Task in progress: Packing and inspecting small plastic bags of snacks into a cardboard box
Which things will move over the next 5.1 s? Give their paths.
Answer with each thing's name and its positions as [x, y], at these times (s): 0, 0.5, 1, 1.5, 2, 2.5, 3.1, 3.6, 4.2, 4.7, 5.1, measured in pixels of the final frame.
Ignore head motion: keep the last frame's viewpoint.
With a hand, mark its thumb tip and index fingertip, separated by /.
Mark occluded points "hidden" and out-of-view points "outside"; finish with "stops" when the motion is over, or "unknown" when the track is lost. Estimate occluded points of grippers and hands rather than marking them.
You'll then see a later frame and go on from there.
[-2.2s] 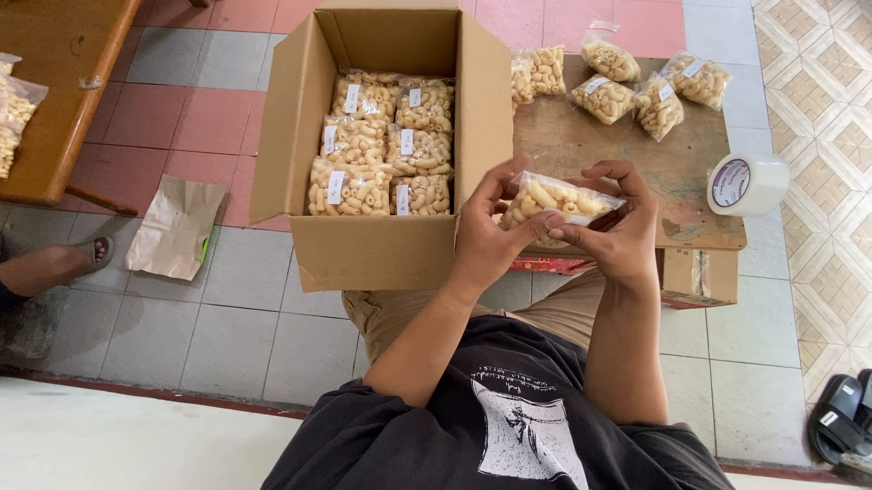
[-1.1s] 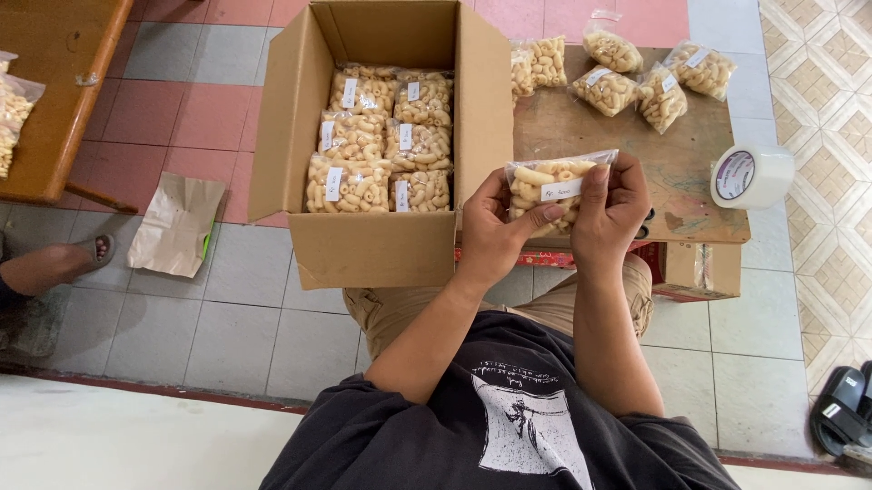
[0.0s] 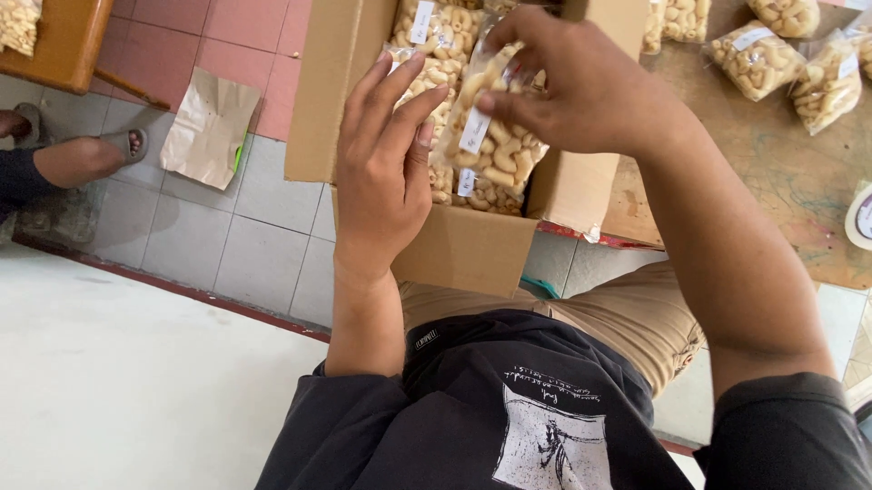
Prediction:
clear labeled bag of snacks: [496, 125] [487, 179] [484, 174] [487, 177] [498, 176] stops
clear labeled bag of snacks: [756, 59] [756, 59] [756, 59] [756, 59] [756, 59] [755, 58] [710, 144] [736, 157] [719, 226] [697, 243] [704, 248]
left hand: [418, 118]/[447, 89] [419, 172]/[439, 112] [423, 179]/[459, 143] [426, 172]/[460, 135] [746, 200]/[752, 128] [772, 240]/[765, 205] [707, 188]/[673, 159] [750, 182]/[695, 150] [743, 238]/[742, 225] [697, 238]/[708, 241] [724, 250]/[727, 236]
right hand: [477, 106]/[491, 50] [463, 166]/[479, 140] [473, 164]/[477, 137] [485, 167]/[480, 127] [698, 109]/[724, 47] [755, 114]/[811, 41] [749, 156]/[776, 145] [733, 200]/[764, 166] [773, 230]/[764, 236] [741, 249]/[754, 239] [754, 247]/[773, 239]

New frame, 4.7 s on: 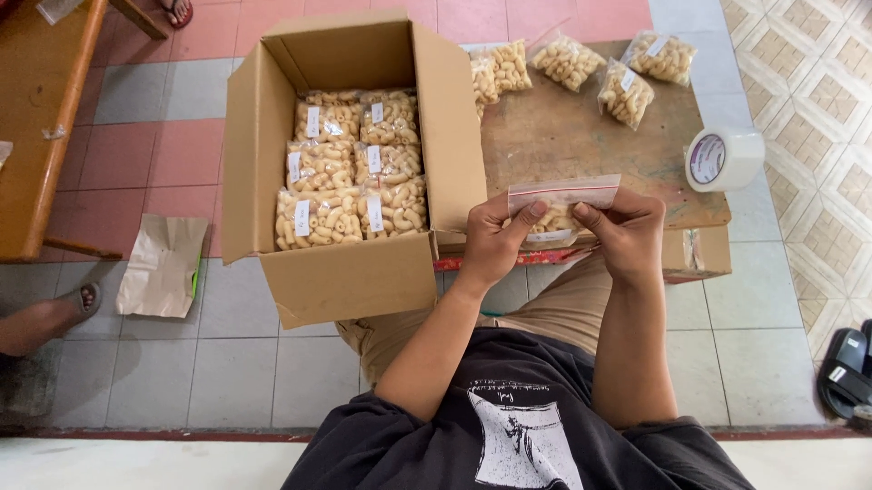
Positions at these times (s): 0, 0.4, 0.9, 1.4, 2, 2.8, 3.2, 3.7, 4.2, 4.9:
clear labeled bag of snacks: [559, 215] [563, 216] [572, 211] [566, 207] [563, 232] [560, 218] [552, 204] [558, 208] [553, 207] [550, 210]
left hand: [538, 205]/[547, 204] [555, 205]/[553, 196] [570, 220]/[558, 192] [570, 216]/[551, 186] [572, 230]/[529, 172] [570, 226]/[540, 174] [566, 215]/[534, 170] [564, 216]/[539, 190] [563, 206]/[542, 185] [558, 209]/[530, 177]
right hand: [571, 203]/[576, 193] [577, 198]/[586, 189] [589, 193]/[598, 185] [622, 176]/[631, 172] [574, 229]/[569, 198] [555, 231]/[592, 171] [590, 194]/[598, 164] [607, 190]/[607, 167] [602, 185]/[584, 182] [595, 182]/[595, 175]

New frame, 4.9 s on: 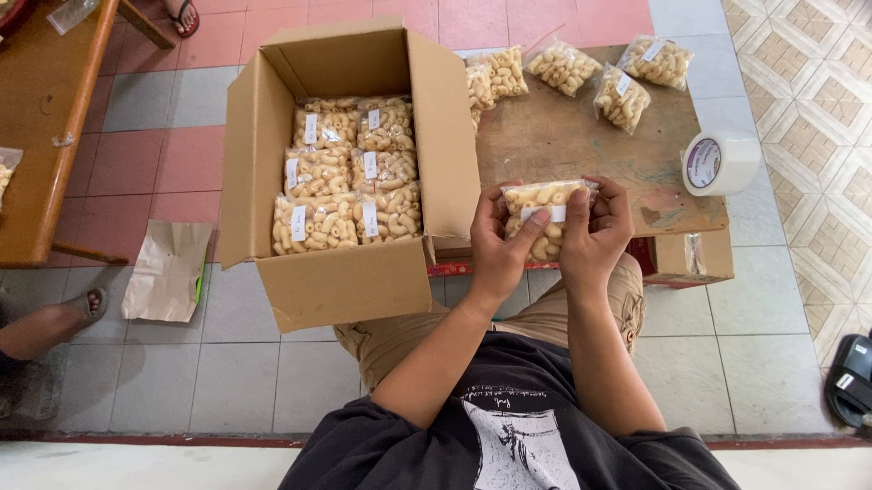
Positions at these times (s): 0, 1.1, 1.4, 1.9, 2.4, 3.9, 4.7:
clear labeled bag of snacks: [544, 218] [538, 219] [513, 195] [383, 120] [362, 162] [366, 161] [370, 173]
left hand: [549, 217]/[522, 186] [539, 212]/[507, 181] [511, 198]/[472, 163] [343, 173]/[316, 137] [363, 199]/[341, 167] [364, 196]/[347, 162] [373, 204]/[354, 167]
right hand: [585, 190]/[586, 183] [581, 192]/[575, 185] [543, 186]/[546, 156] [391, 99]/[399, 82] [346, 148]/[347, 138] [361, 179]/[350, 151] [362, 181]/[354, 155]

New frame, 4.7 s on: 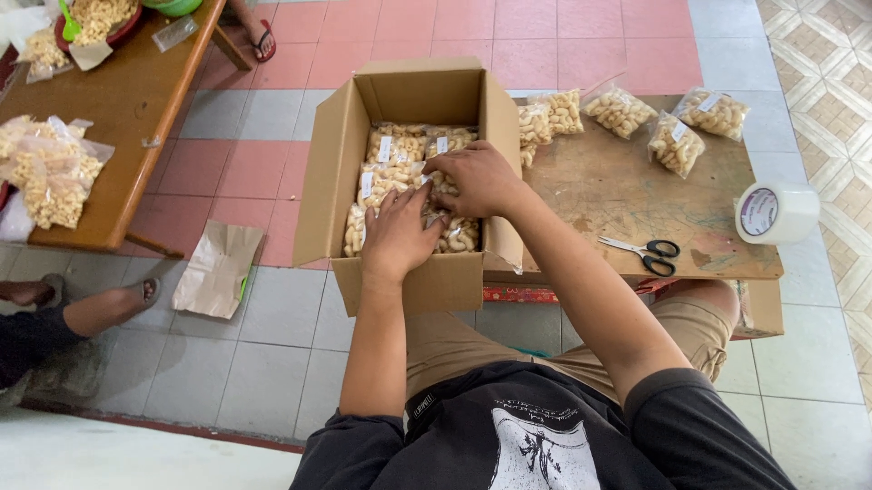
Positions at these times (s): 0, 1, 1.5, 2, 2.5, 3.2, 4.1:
clear labeled bag of snacks: [533, 124] [533, 124] [533, 124] [533, 124] [530, 127] [527, 131] [616, 202]
left hand: [446, 219]/[430, 185] [450, 218]/[433, 188] [449, 218]/[432, 190] [449, 218]/[433, 192] [499, 183]/[492, 156] [548, 165]/[502, 150] [620, 197]/[600, 190]
right hand: [434, 198]/[429, 175] [438, 201]/[436, 177] [436, 191]/[432, 168] [434, 187]/[431, 164] [525, 128]/[514, 104] [541, 150]/[540, 134] [636, 226]/[626, 180]

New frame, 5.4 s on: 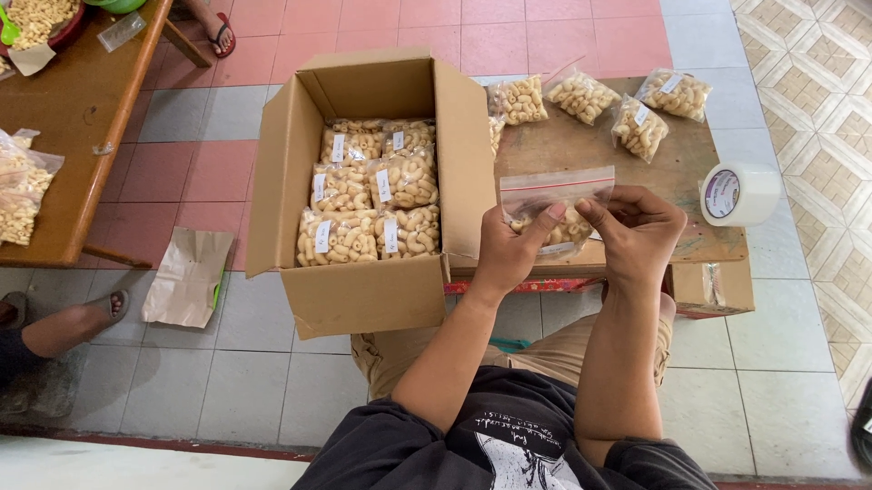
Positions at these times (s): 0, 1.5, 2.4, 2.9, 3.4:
clear labeled bag of snacks: [556, 212] [577, 206] [565, 227] [572, 211] [435, 133]
left hand: [564, 207]/[562, 208] [569, 217]/[539, 175] [563, 228]/[530, 177] [574, 230]/[549, 192] [440, 165]/[390, 123]
right hand: [577, 200]/[602, 189] [624, 184]/[667, 182] [562, 257]/[583, 199] [582, 221]/[609, 176] [452, 113]/[452, 87]

